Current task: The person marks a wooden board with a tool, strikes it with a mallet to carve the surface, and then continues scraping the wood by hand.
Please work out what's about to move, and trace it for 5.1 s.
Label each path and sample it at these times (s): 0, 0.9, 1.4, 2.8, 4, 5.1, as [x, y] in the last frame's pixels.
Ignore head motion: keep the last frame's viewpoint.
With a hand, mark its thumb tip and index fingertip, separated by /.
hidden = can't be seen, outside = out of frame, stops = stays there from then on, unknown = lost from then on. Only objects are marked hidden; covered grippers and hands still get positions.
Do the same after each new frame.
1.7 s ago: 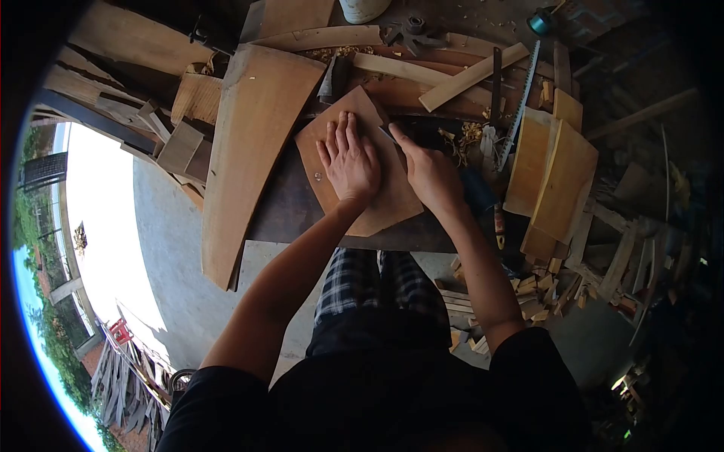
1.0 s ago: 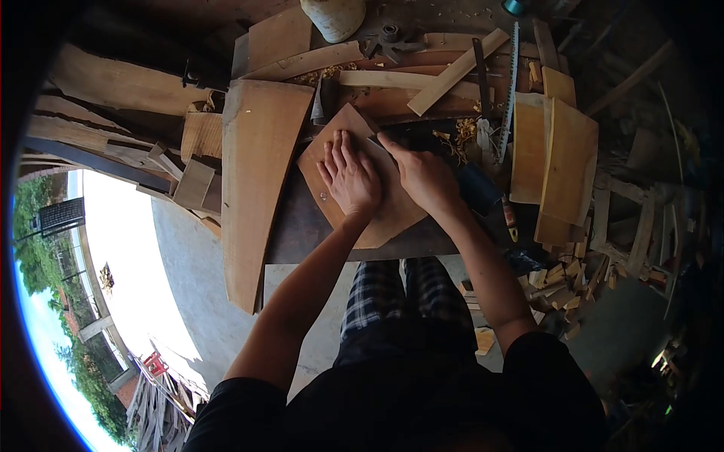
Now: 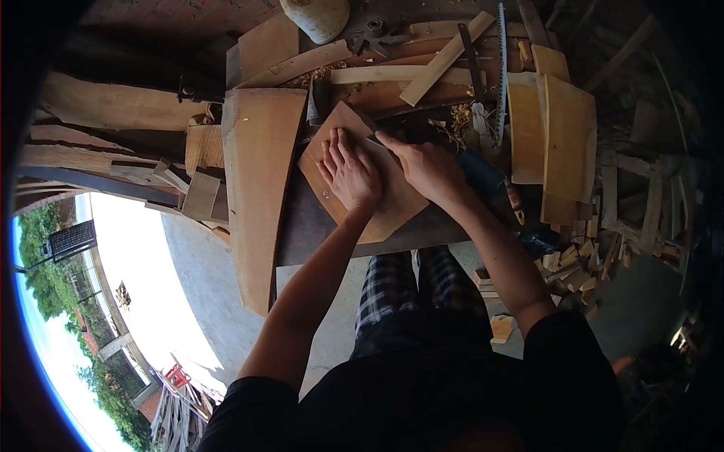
dark carving knife: [378, 141] [369, 131] [372, 134] [366, 128] [355, 117] [355, 118]
right hand: [406, 154]/[383, 132] [397, 145]/[377, 126] [399, 149]/[378, 133] [392, 143]/[371, 121] [378, 133]/[361, 113] [377, 127]/[360, 110]

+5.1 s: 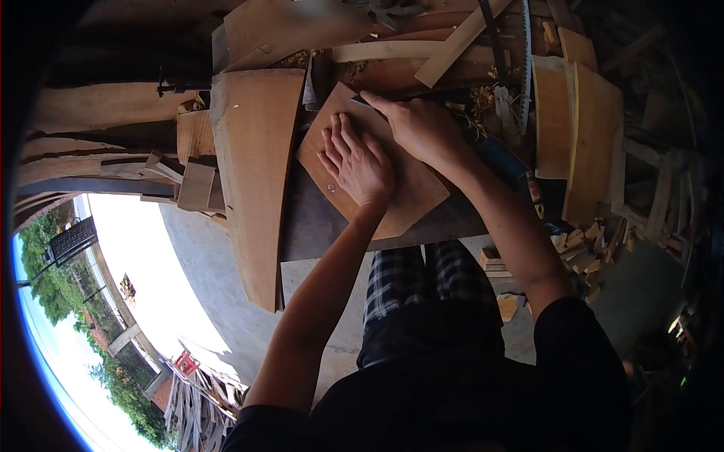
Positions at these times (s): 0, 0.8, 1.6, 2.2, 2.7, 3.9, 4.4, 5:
dark carving knife: [363, 102] [359, 100] [352, 89] [423, 165] [475, 234] [443, 191] [445, 197] [435, 181]
left hand: [366, 134]/[339, 114] [367, 135]/[340, 116] [366, 133]/[340, 113] [364, 134]/[338, 115] [368, 132]/[341, 111] [388, 153]/[366, 126] stops
right hand: [389, 112]/[369, 92] [392, 114]/[364, 92] [381, 104]/[358, 85] [448, 182]/[428, 153] [487, 243]/[482, 217] [462, 205]/[449, 183] [467, 212]/[452, 189] [460, 198]/[444, 176]

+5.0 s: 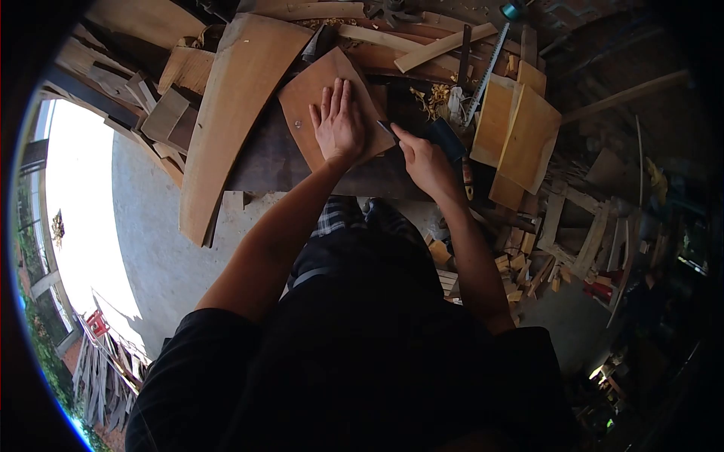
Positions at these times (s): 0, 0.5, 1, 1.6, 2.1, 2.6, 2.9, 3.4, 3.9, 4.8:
dark carving knife: [388, 130] [393, 145] [389, 128] [392, 140] [394, 143] [387, 127] [388, 126] [392, 138] [387, 129] [394, 141]

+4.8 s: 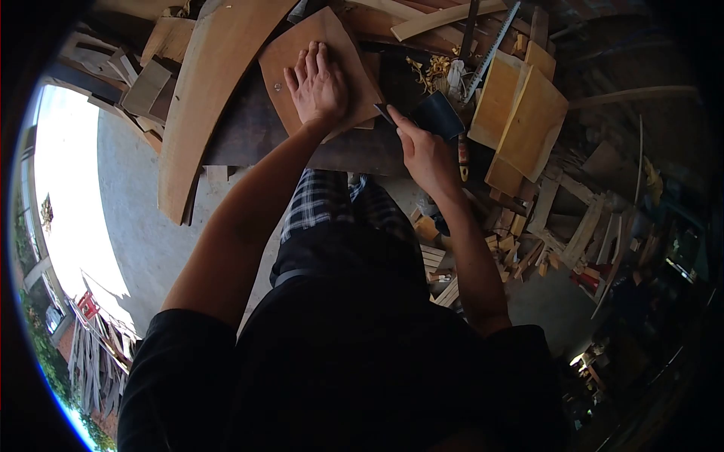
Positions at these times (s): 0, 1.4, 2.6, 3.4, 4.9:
dark carving knife: [386, 114] [379, 100] [376, 93] [372, 92] [388, 114]
right hand: [401, 132]/[391, 109] [396, 121]/[388, 97] [395, 116]/[386, 93] [388, 112]/[379, 87] [398, 127]/[393, 103]

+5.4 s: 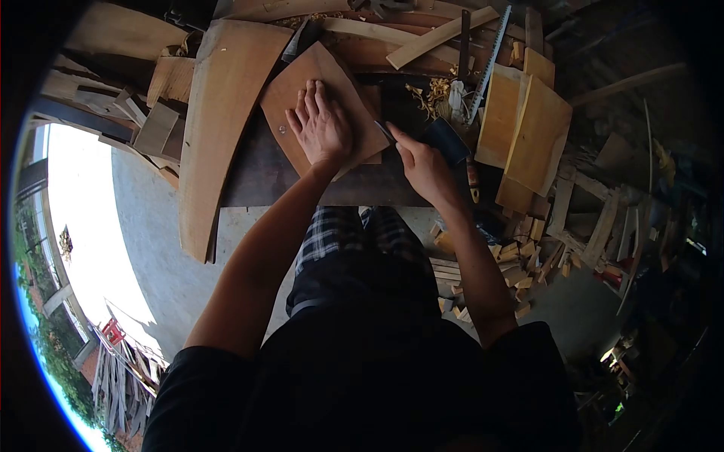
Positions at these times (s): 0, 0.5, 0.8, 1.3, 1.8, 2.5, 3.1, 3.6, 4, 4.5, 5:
polygonal wooden board: [324, 112] [323, 112] [323, 112] [324, 112] [326, 114] [319, 124] [354, 113] [353, 110] [353, 106] [355, 102] hidden
dark carving knife: [385, 131] [383, 133] [383, 136] [380, 132] [409, 128] [395, 138] [402, 175] [391, 147] [398, 133] [401, 120] [405, 102]
left hand: [335, 103]/[317, 81] [335, 103]/[317, 82] [335, 104]/[318, 82] [335, 102]/[317, 80] [336, 103]/[319, 81] [280, 124]/[276, 120] [329, 98]/[314, 66] [387, 91]/[398, 65] [387, 90]/[396, 62] [387, 85]/[393, 57] unknown
right hand: [402, 152]/[393, 129] [401, 150]/[390, 127] [399, 152]/[388, 129] [398, 144]/[387, 123] [404, 143]/[408, 123] [366, 153]/[383, 155] [392, 177]/[398, 181] [389, 161]/[402, 140] [396, 154]/[406, 131] [405, 133]/[412, 111] [408, 123]/[415, 100]

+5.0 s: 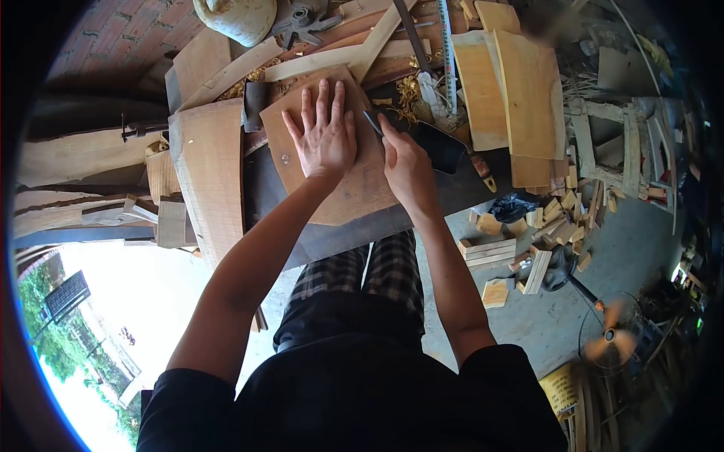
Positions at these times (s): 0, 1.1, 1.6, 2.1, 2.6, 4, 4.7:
dark carving knife: [374, 124] [371, 116] [371, 125] [374, 141] [376, 145] [377, 134] [380, 130]
right hand: [387, 145]/[384, 118] [383, 136]/[379, 111] [382, 134]/[376, 108] [389, 161]/[385, 132] [388, 167]/[387, 135] [389, 149]/[385, 118] [390, 146]/[387, 114]

